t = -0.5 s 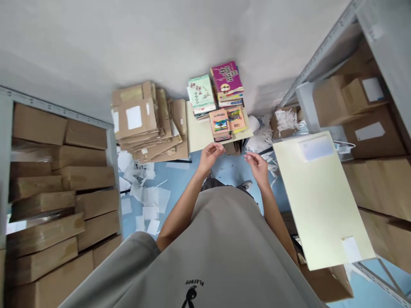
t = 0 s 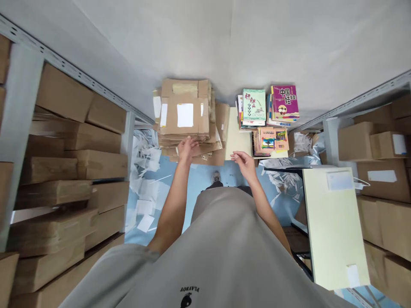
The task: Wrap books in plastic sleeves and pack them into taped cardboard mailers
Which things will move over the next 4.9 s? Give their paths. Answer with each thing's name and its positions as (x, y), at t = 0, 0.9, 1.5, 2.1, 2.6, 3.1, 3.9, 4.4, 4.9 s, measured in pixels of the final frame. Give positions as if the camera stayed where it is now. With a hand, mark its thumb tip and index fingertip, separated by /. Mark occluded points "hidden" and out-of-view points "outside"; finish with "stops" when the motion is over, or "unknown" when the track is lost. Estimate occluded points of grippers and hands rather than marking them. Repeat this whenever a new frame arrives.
flattened cardboard box with white labels: (185, 109) (189, 96) (303, 158) (353, 228) (364, 230) (369, 230) (347, 230) (356, 234) (367, 238)
left hand: (191, 135)/(190, 139) (178, 117)/(174, 128) (288, 146)/(278, 143) (349, 204)/(349, 202) (352, 203)/(359, 203) unknown
right hand: (234, 154)/(232, 155) (236, 143)/(236, 144) (335, 213)/(332, 210) (357, 259)/(354, 259) (365, 257)/(362, 258) (368, 255)/(365, 256) (356, 258)/(353, 253) (361, 258)/(358, 254) (381, 263)/(373, 266)

